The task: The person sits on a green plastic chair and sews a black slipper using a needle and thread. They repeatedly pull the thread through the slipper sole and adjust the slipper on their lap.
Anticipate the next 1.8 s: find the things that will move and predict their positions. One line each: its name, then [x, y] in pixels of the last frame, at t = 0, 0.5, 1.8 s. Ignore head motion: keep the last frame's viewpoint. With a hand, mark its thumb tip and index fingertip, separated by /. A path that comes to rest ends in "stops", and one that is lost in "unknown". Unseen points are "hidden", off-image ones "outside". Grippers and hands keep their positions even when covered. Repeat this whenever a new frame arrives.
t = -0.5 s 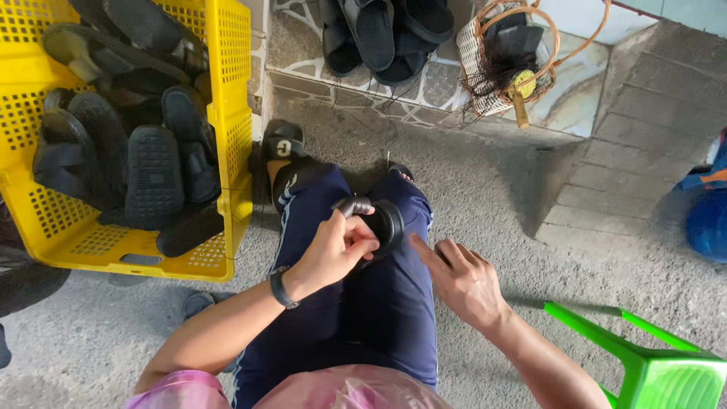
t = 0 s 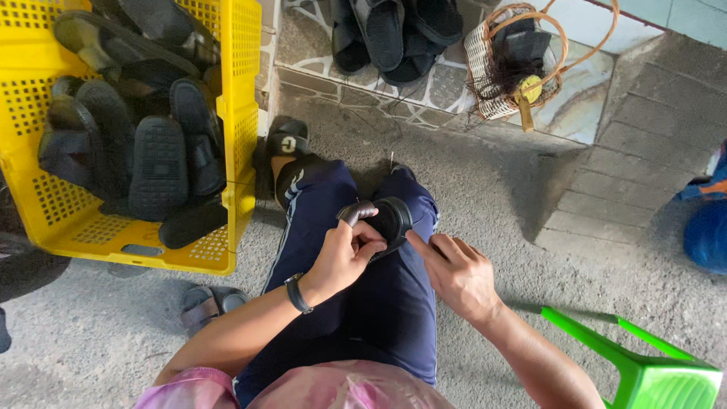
sewing needle (awl): [429, 247] [400, 236] [401, 254]
right hand: [431, 256]/[410, 243] [408, 251]/[408, 243] [400, 263]/[406, 262]

